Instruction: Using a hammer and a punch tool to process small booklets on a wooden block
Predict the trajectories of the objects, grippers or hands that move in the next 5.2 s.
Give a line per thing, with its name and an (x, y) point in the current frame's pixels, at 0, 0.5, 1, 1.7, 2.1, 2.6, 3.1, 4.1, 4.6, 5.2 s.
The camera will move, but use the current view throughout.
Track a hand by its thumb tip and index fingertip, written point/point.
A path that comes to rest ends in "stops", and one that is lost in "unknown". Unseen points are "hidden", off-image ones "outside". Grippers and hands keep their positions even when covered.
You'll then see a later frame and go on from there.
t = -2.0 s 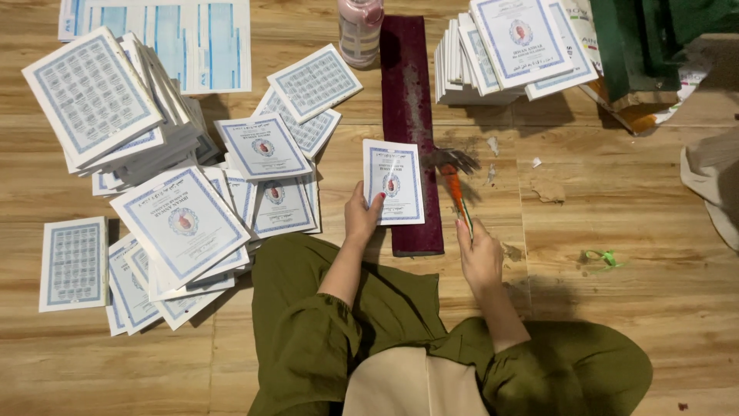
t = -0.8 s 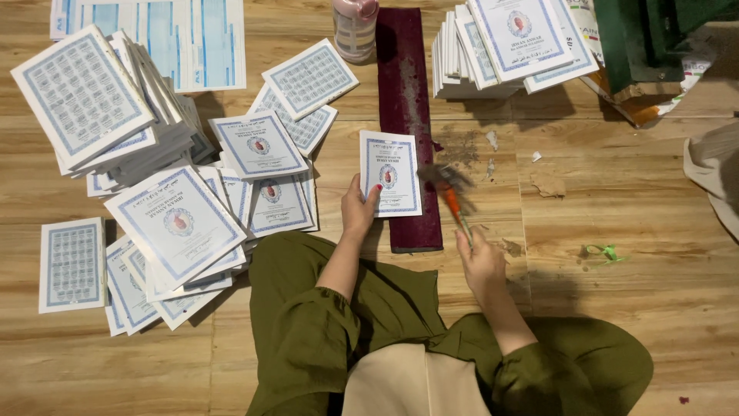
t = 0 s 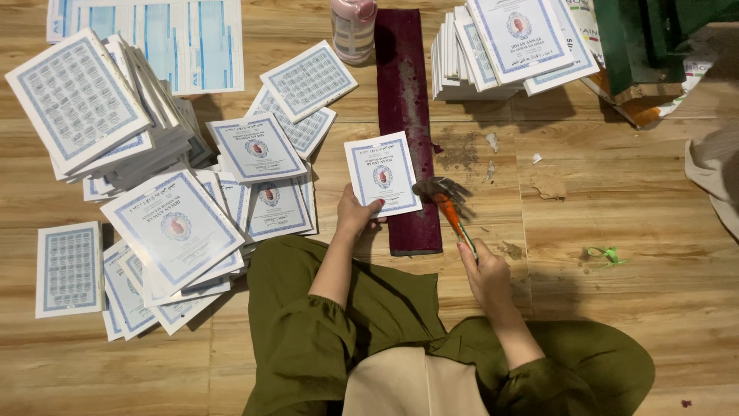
claw hammer with orange neck: (451, 215) (469, 211) (446, 226) (446, 217) (475, 192) (448, 199) (457, 178) (448, 183) (450, 215) (455, 223)
right hand: (462, 246)/(465, 255) (473, 241)/(478, 251) (454, 254)/(465, 263) (449, 248)/(456, 251) (476, 224)/(472, 242) (451, 230)/(455, 241) (455, 210)/(454, 221) (455, 209)/(462, 224) (456, 245)/(465, 253) (465, 250)/(476, 260)

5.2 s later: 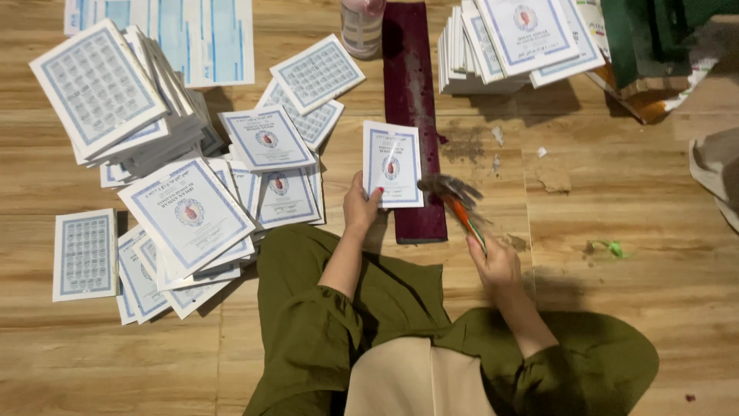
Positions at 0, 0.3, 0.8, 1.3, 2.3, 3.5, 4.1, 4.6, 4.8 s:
claw hammer with orange neck: (461, 213) (459, 212) (513, 201) (455, 208) (454, 190) (448, 188) (464, 168) (445, 173) (455, 169)
white booklet with blue border: (393, 164) (390, 167) (409, 190) (391, 184) (390, 175) (394, 179) stops
right hand: (471, 239)/(481, 250) (468, 241)/(472, 246) (508, 229)/(498, 246) (465, 237)/(466, 248) (456, 218)/(460, 232) (456, 217)/(458, 232) (463, 196)/(463, 210) (446, 202)/(457, 214) (451, 196)/(457, 209)

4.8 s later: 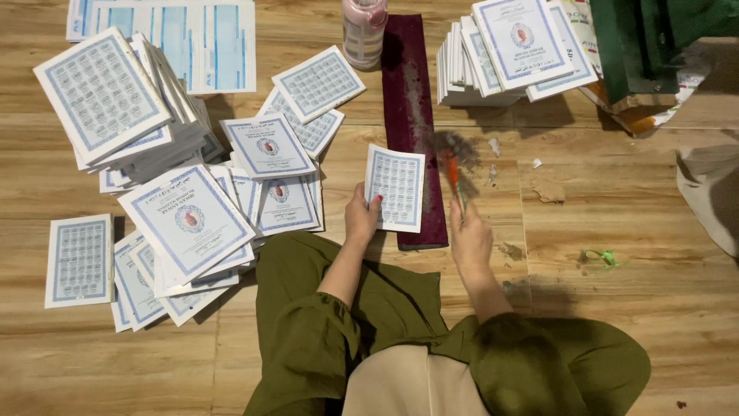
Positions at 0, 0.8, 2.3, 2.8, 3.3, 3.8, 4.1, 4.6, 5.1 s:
claw hammer with orange neck: (454, 176) (445, 213) (440, 226) (444, 222) (441, 221) (433, 222) (435, 219) (482, 207) (444, 214)
white booklet with blue border: (394, 188) (393, 179) (386, 178) (387, 173) (231, 108) (245, 116) stops
white booklet with blue border: (318, 83) (318, 83) (318, 83) (318, 83) (318, 83) (316, 76) (325, 69) (405, 169) (403, 168)
left hand: (379, 196)/(370, 184) (388, 198)/(373, 177) (380, 197)/(363, 179) (380, 192)/(365, 174) (254, 119)/(212, 73) (312, 112)/(311, 90) (325, 87)/(323, 84) (400, 198)/(370, 175) (394, 189)/(383, 190)
right hand: (450, 203)/(455, 215) (454, 243)/(464, 248) (455, 249)/(466, 258) (458, 247)/(468, 257) (454, 247)/(461, 256) (447, 245)/(456, 252) (447, 242)/(458, 249) (484, 234)/(483, 247) (453, 242)/(459, 255)

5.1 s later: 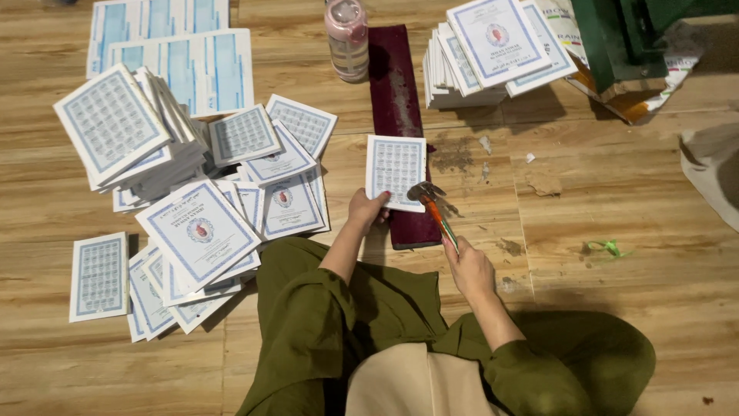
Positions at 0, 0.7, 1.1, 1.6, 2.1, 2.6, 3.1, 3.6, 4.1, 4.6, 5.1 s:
claw hammer with orange neck: (436, 215) (462, 203) (466, 196) (445, 204) (449, 184) (454, 179) (442, 181) (447, 166) (443, 216) (456, 212) (445, 219)
white booklet with blue border: (396, 173) (391, 185) (391, 187) (392, 188) (393, 188) (393, 192) (393, 192) (393, 192) (387, 181) stops
left hand: (389, 195)/(379, 197) (391, 210)/(386, 208) (390, 211)/(384, 209) (390, 214)/(383, 211) (389, 214)/(381, 213) (389, 217)/(381, 216) (385, 217)/(380, 216) (385, 217)/(376, 216) (385, 207)/(378, 203) (382, 205)/(373, 198) (380, 203)/(373, 196)
right hand: (446, 242)/(455, 255) (462, 233)/(467, 242) (461, 222)/(465, 235) (448, 230)/(456, 246) (451, 209)/(461, 226) (450, 204)/(449, 216) (442, 205)/(451, 216) (446, 194)/(453, 209) (453, 240)/(466, 252) (464, 236)/(474, 244) (457, 244)/(468, 253)

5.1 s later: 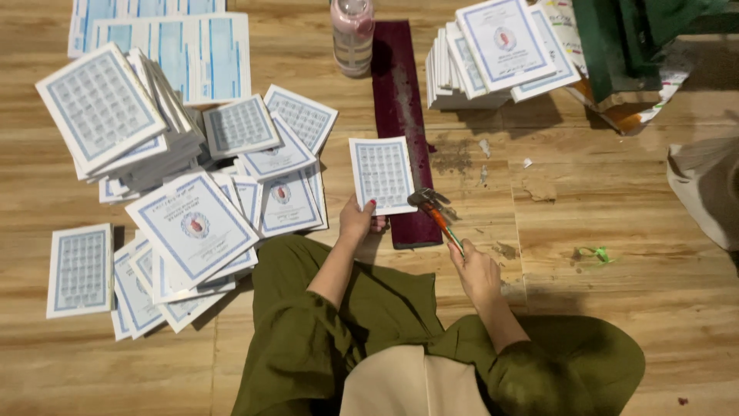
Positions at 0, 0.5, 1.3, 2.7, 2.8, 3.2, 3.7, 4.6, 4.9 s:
claw hammer with orange neck: (439, 220) (440, 218) (429, 220) (441, 213) (440, 212) (424, 225) (422, 237) stops
white booklet with blue border: (382, 176) (269, 158) (293, 130) stops
white booklet with blue border: (505, 40) (505, 40) (509, 35) (382, 198) (377, 193) (386, 203) stops
booklet with curved black title: (555, 61) (555, 61) (555, 61) (555, 61) (555, 61) (555, 61) (527, 45) (597, 35) (574, 158)
left hand: (377, 202)/(369, 195) (235, 147)/(193, 123) (485, 89)/(492, 70) (387, 207)/(378, 216) (374, 206)/(364, 212) (364, 211)/(366, 213) (371, 210)/(369, 212) stops
right hand: (452, 246)/(463, 255) (450, 243)/(454, 255) (447, 239)/(452, 254) (452, 238)/(456, 255) (451, 239)/(455, 256) (434, 245)/(445, 239) (555, 85)/(530, 100) (605, 87)/(619, 84) (565, 196)/(579, 190)

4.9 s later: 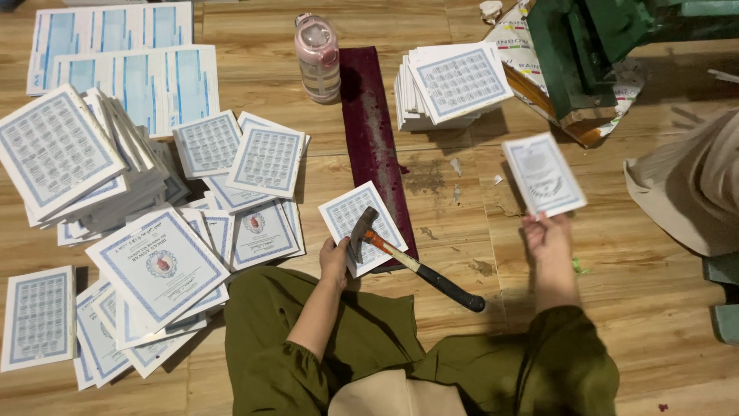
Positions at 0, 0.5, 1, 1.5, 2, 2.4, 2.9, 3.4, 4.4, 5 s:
claw hammer with orange neck: (403, 259) (403, 259) (402, 253) (430, 224) (425, 213) (415, 211) (426, 195) (424, 222) (411, 215) (412, 224)
white booklet with blue border: (363, 228) (361, 228) (365, 223) (369, 220) (369, 219) (369, 220) (369, 221) (370, 220) (366, 207) (367, 207)
booklet with curved black title: (543, 176) (508, 157) stops
left hand: (350, 235)/(348, 235) (350, 236)/(345, 234) (351, 235)/(345, 230) (362, 232)/(346, 220) (359, 234)/(346, 222) (360, 235)/(347, 223) (360, 236)/(347, 222) (360, 235)/(347, 221) (357, 223)/(344, 208) (357, 223)/(345, 208)
right hand: (538, 212)/(551, 205) (521, 195)/(518, 198) (430, 291)/(431, 272) (437, 267)/(429, 273) (427, 248)/(423, 247) (420, 244)/(425, 249) (426, 235)/(424, 246) (422, 258)/(428, 268) (419, 253)/(426, 261) (416, 262)/(426, 273)

